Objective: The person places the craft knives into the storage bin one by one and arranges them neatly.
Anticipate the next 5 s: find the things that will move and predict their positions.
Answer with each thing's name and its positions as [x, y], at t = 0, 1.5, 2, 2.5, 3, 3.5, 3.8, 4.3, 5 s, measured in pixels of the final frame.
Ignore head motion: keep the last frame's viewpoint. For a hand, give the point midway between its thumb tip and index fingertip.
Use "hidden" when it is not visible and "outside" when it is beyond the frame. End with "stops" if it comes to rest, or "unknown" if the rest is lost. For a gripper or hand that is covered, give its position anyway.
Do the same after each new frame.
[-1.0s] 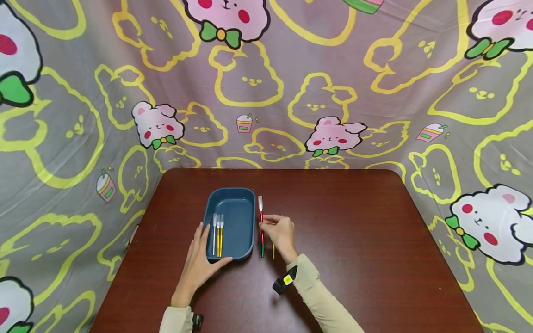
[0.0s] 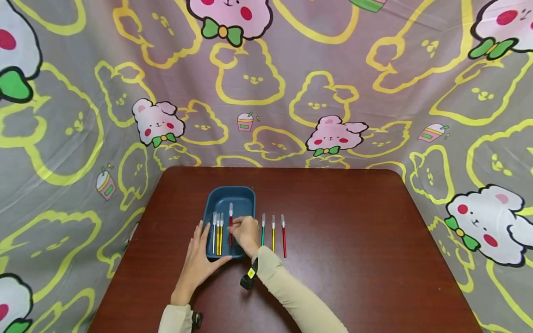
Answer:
right hand: [229, 226] [223, 235] [224, 235] [224, 232] [225, 228] [228, 227] [236, 225] [248, 223] [264, 224]

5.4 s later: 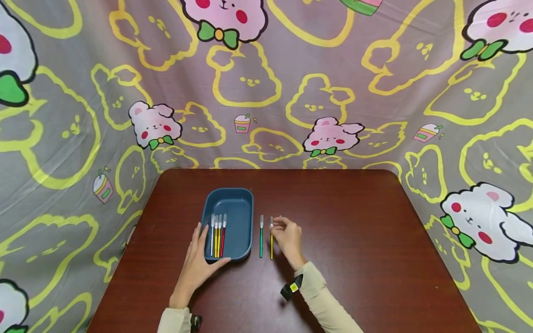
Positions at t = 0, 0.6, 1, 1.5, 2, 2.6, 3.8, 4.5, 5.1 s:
red craft knife: [282, 237] [282, 237] [282, 237] [283, 237] [282, 237] [283, 236] [277, 227] [266, 221] [255, 221]
right hand: [271, 226] [282, 229] [283, 232] [281, 234] [281, 235] [282, 235] [276, 225] [263, 219] [253, 218]

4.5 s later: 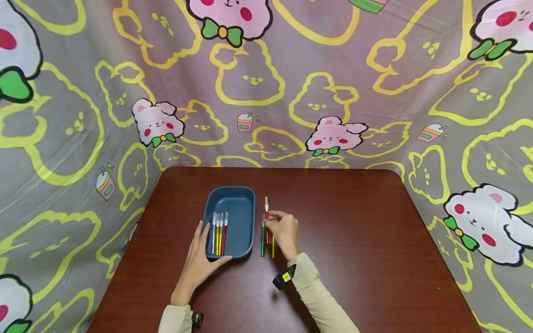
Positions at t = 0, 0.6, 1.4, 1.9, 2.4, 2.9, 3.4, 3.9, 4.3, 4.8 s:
red craft knife: [267, 220] [257, 220] [234, 226] [228, 232] stops
right hand: [265, 218] [254, 217] [232, 221] [228, 227] [226, 231] [225, 233] [225, 228] [228, 221] [232, 221] [243, 218]

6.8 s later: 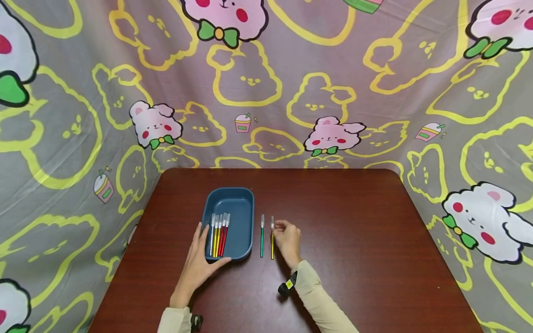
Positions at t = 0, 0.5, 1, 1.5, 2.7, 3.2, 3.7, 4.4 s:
gold craft knife: [272, 237] [270, 238] [267, 237] [269, 237] [269, 231] [266, 227] [254, 222] [238, 224]
right hand: [274, 228] [268, 231] [268, 231] [268, 232] [269, 226] [265, 220] [255, 216] [238, 217]

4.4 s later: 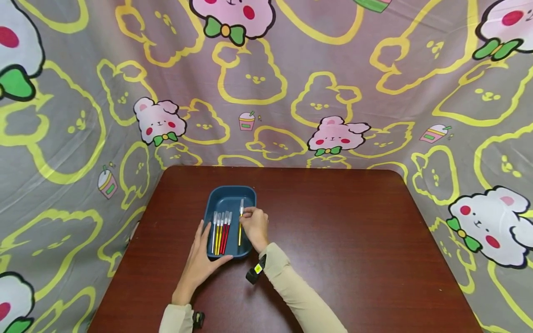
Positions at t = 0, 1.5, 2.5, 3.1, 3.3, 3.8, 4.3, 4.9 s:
gold craft knife: [241, 222] [230, 233] stops
right hand: [241, 216] [232, 227] [230, 228] [231, 224] [231, 222] [236, 220] [248, 218] [263, 219]

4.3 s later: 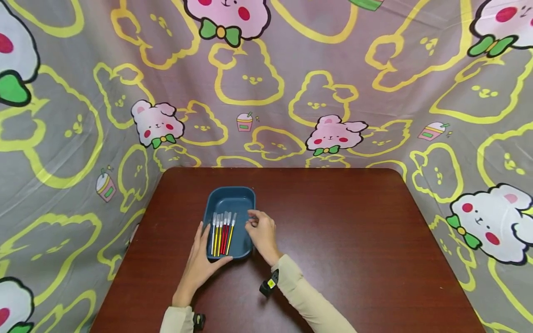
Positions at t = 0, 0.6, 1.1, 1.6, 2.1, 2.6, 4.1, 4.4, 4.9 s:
green craft knife: [264, 235] [264, 235] [264, 235] [264, 235] [264, 235] [264, 235] [266, 228] [264, 224] [258, 220]
right hand: [247, 218] [262, 219] [267, 223] [268, 227] [268, 230] [263, 231] [265, 224] [263, 220] [257, 216]

